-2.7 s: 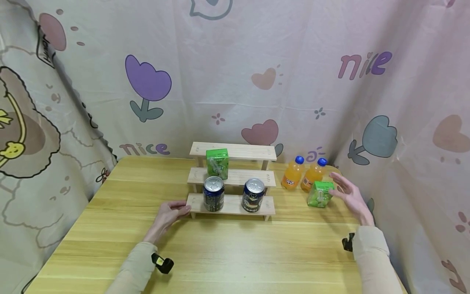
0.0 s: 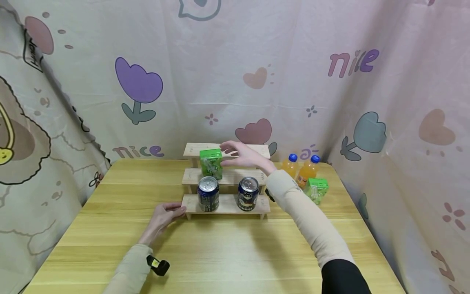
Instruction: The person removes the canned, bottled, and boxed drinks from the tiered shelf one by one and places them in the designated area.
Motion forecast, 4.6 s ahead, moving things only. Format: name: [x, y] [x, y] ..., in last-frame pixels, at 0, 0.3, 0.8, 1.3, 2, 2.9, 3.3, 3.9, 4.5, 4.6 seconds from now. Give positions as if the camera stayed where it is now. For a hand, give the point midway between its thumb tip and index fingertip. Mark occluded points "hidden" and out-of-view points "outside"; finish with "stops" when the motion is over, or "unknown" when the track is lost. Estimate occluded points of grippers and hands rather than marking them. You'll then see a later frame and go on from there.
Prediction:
green drink carton: [211, 164] [211, 164] [211, 164] [211, 164] [221, 155] [243, 150] [257, 154] [280, 163] [292, 173] [292, 175]
right hand: [215, 156] [212, 157] [208, 158] [209, 157] [221, 147] [248, 145] [263, 149] [285, 158] [298, 169] [298, 170]

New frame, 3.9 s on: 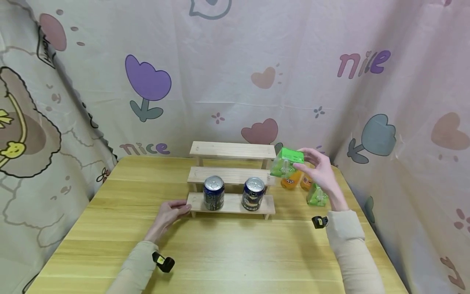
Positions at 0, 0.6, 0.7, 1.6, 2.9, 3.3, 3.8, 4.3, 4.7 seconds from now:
green drink carton: [286, 163] [298, 174] [299, 176] [295, 186] [293, 190] stops
right hand: [292, 159] [304, 170] [304, 171] [297, 181] [295, 185] [297, 185] [299, 184] stops

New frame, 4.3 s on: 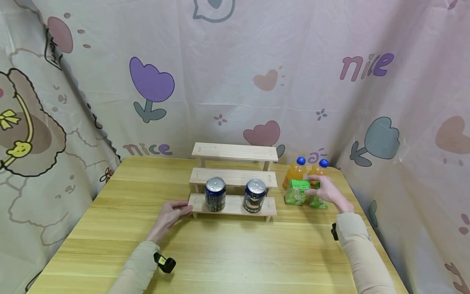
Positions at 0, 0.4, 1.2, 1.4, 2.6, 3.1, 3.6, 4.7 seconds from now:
right hand: [302, 186] [302, 186] [303, 183] [305, 182] [274, 190] [260, 193] [252, 193] [249, 192]

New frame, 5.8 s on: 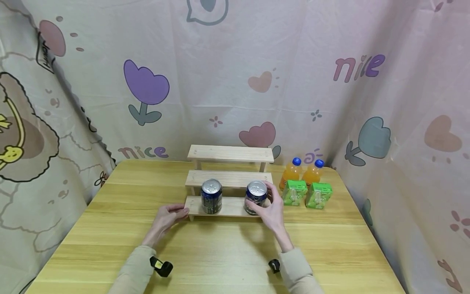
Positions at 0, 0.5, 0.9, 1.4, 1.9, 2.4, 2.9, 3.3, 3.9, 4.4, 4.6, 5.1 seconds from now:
dark blue drink can: [256, 198] [264, 199] [273, 199] [289, 201] [303, 205] [314, 206] [322, 207] [325, 209] stops
right hand: [250, 193] [259, 195] [269, 195] [286, 197] [301, 200] [313, 202] [320, 202] [323, 204] [324, 205] stops

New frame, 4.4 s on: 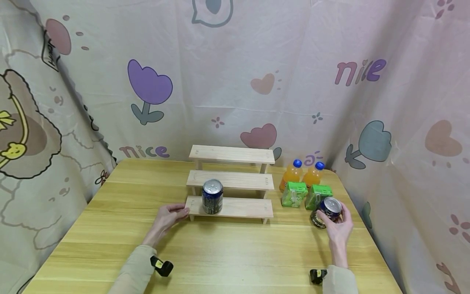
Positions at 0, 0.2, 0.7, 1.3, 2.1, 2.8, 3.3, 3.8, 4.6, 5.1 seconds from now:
right hand: [325, 209] [325, 209] [326, 210] [326, 209] [329, 208] [320, 194] [293, 188] [271, 185] [242, 186] [230, 186]

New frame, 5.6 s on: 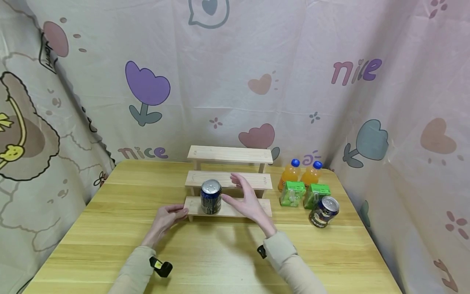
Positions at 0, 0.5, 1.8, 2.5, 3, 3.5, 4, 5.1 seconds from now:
dark blue drink can: [211, 197] [211, 197] [211, 197] [214, 198] [222, 200] [234, 201] [250, 199] [282, 198]
right hand: [222, 185] [212, 188] [203, 192] [206, 194] [213, 196] [226, 197] [244, 195] [279, 194]

